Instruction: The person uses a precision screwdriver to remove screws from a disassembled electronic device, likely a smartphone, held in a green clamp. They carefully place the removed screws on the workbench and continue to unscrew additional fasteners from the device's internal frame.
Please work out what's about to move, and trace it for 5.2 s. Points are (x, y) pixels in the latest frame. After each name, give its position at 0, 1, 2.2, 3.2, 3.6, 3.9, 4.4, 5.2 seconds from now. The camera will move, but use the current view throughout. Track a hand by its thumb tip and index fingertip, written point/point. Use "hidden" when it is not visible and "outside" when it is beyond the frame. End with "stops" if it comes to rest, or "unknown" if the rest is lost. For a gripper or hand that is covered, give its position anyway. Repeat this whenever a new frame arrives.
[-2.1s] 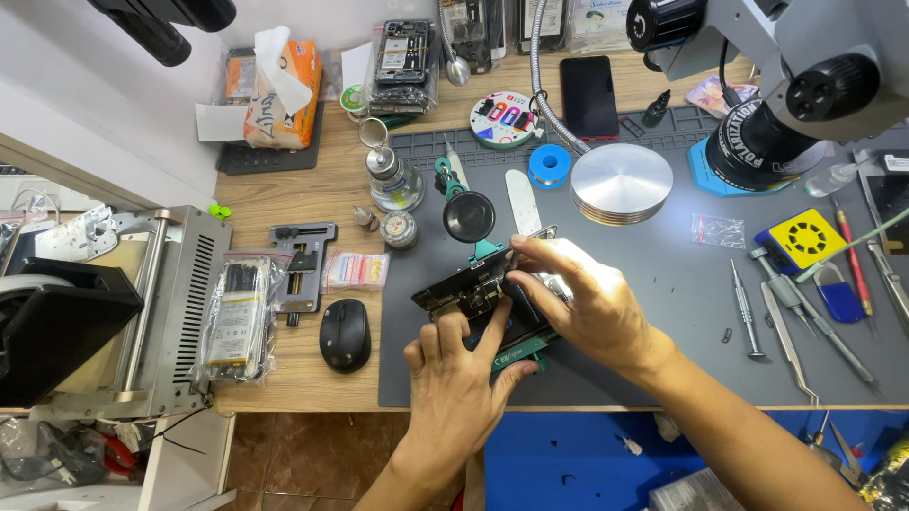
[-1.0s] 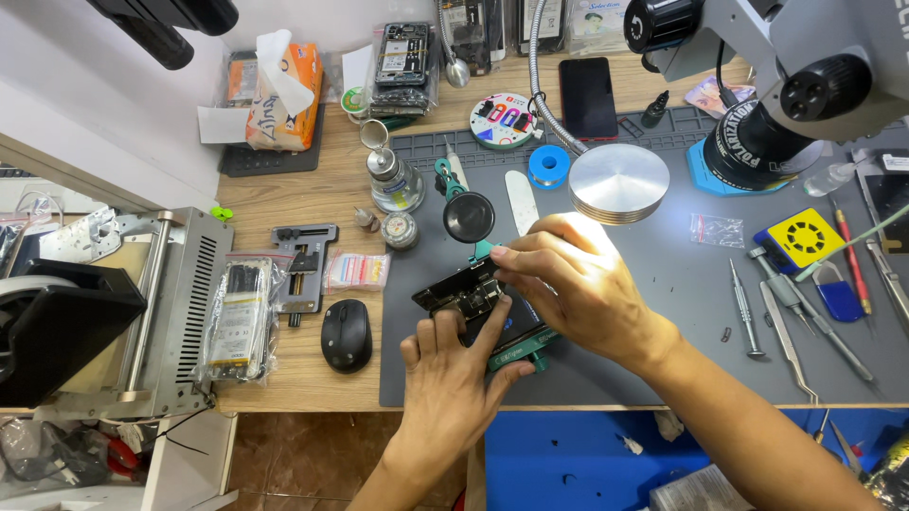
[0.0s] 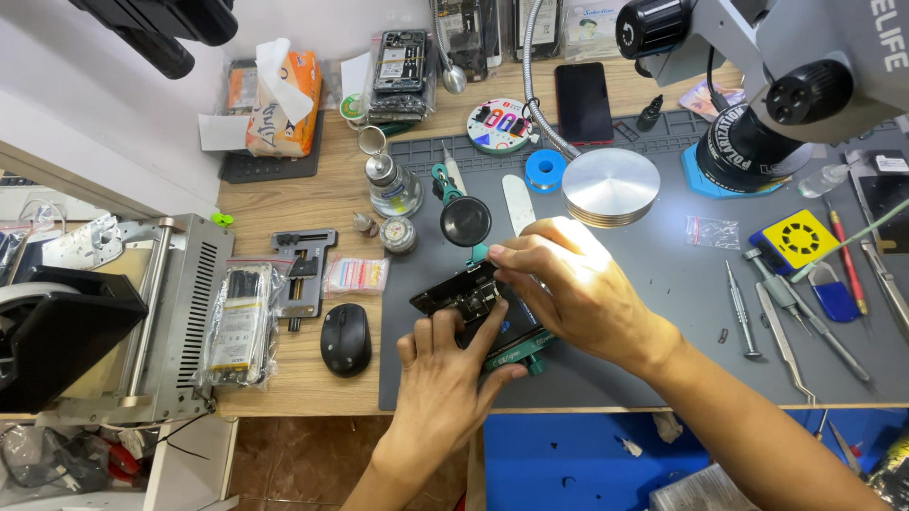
silver precision screwdriver: (494, 270) (497, 270) (495, 274) (501, 275) (498, 273) (495, 272) (522, 260) (634, 250)
left hand: (521, 368)/(502, 305) (534, 369)/(503, 302) (526, 361)/(498, 303) (529, 359)/(504, 304) (530, 362)/(504, 307) (528, 361)/(500, 303) (513, 337)/(491, 304) (501, 296)/(498, 305)
right hand: (505, 272)/(496, 254) (507, 272)/(501, 252) (504, 274)/(500, 263) (505, 277)/(508, 263) (513, 275)/(500, 259) (514, 277)/(502, 263) (528, 276)/(543, 248) (652, 246)/(686, 223)

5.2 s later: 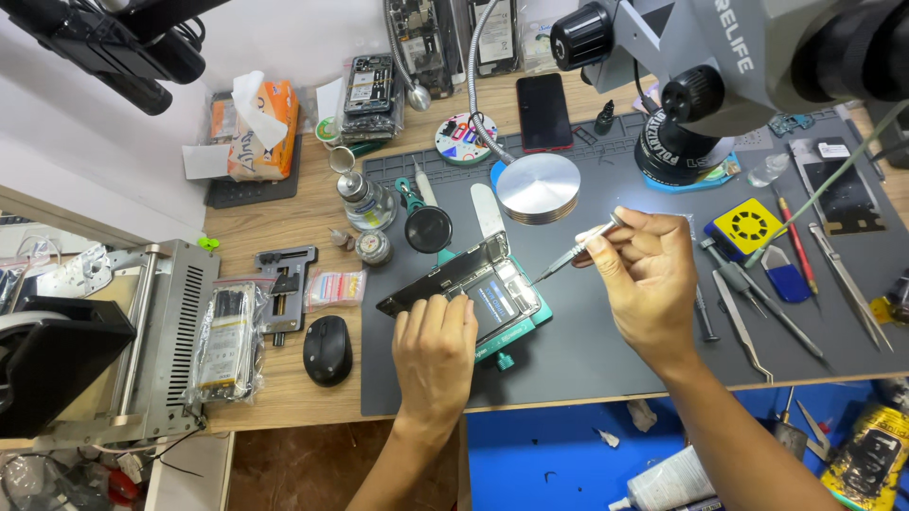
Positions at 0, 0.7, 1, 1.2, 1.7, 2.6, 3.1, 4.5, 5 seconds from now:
silver precision screwdriver: (579, 248) (650, 275) (661, 292) (674, 296) (673, 301) (684, 304) (689, 310) (703, 313) (710, 313)
left hand: (465, 301)/(462, 309) (601, 393)/(592, 401) (602, 362)/(603, 360) (603, 345)/(607, 335) (598, 338)/(607, 335) (600, 333)/(604, 330) (598, 334)/(606, 334) (580, 338)/(592, 333) (581, 348)/(583, 325)
right hand: (594, 244)/(623, 220) (678, 263)/(710, 249) (696, 278)/(721, 259) (709, 284)/(737, 266) (707, 288)/(734, 269) (711, 300)/(750, 287) (715, 308)/(762, 295) (721, 315)/(777, 298) (735, 313)/(789, 302)

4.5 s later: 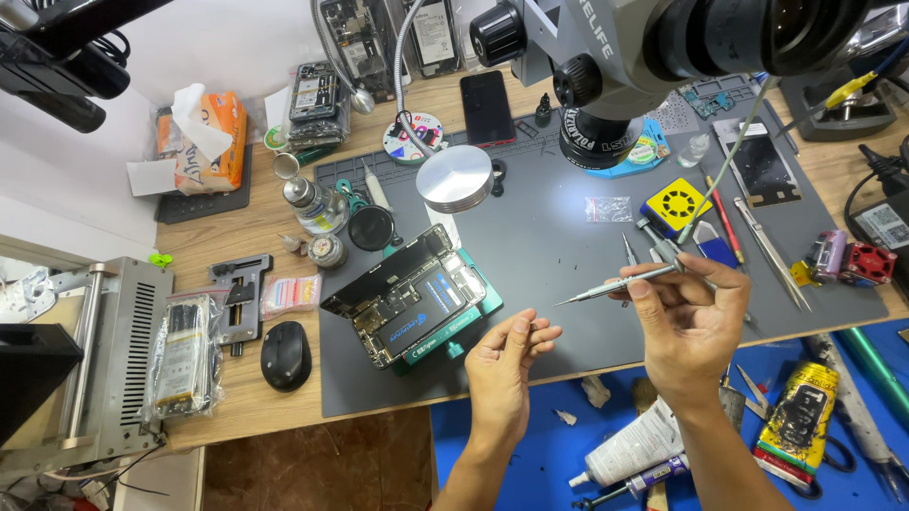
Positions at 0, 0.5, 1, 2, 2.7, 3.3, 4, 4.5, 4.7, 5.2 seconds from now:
silver precision screwdriver: (622, 284) (630, 284) (636, 282) (633, 284) (632, 286) (633, 286) (633, 285) (628, 283) (600, 283) (442, 274)
left hand: (523, 319)/(536, 315) (523, 329)/(527, 308) (531, 353)/(529, 354) (402, 318)/(403, 302) (404, 314)/(408, 302) (410, 304)/(411, 293) (400, 311)/(402, 291) (436, 340)/(405, 302) (441, 345)/(407, 298) (446, 351)/(408, 295)
right hand: (638, 285)/(684, 265) (651, 282)/(696, 268) (661, 280)/(708, 266) (657, 281)/(704, 270) (656, 283)/(702, 270) (653, 283)/(701, 272) (652, 282)/(700, 270) (645, 282)/(693, 267) (615, 284)/(664, 266) (453, 291)/(469, 258)

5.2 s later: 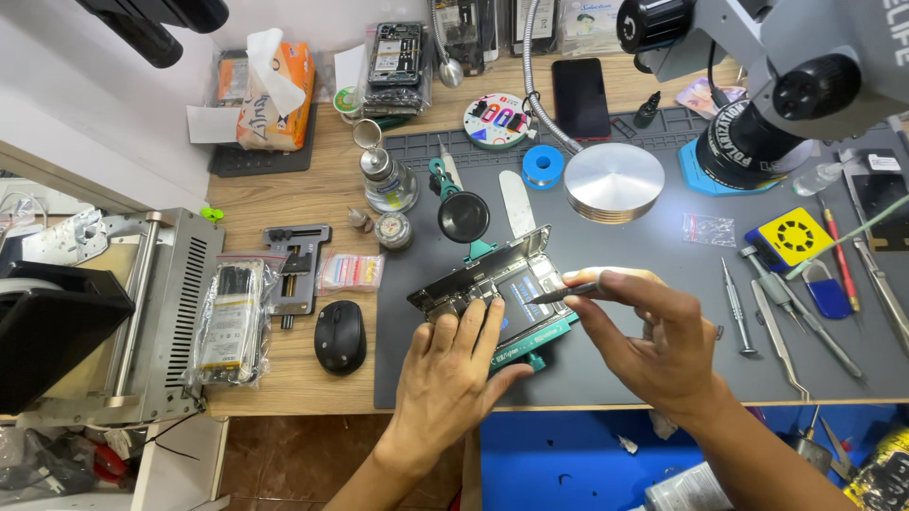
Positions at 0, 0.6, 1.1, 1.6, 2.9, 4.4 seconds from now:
silver precision screwdriver: (568, 292) (509, 273) (504, 271) (501, 271) (489, 279) (489, 273)
right hand: (573, 311)/(614, 282) (524, 294)/(545, 263) (520, 286)/(537, 254) (516, 286)/(533, 250) (503, 285)/(503, 271) (501, 283)/(495, 268)

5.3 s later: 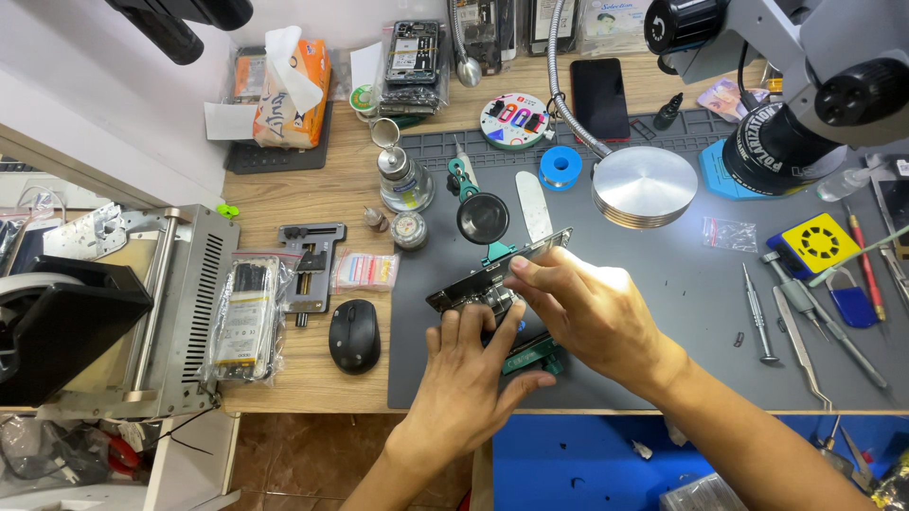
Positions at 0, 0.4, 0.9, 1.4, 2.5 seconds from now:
silver precision screwdriver: (513, 277) (573, 294) (734, 327) (753, 336) (830, 373)
left hand: (550, 378)/(517, 307) (529, 357)/(505, 307) (548, 354)/(535, 317) (653, 313)/(646, 312) (681, 367)/(656, 340)
right hand: (516, 285)/(524, 274) (582, 307)/(605, 292) (737, 333)/(773, 322) (748, 347)/(794, 318) (824, 386)/outside

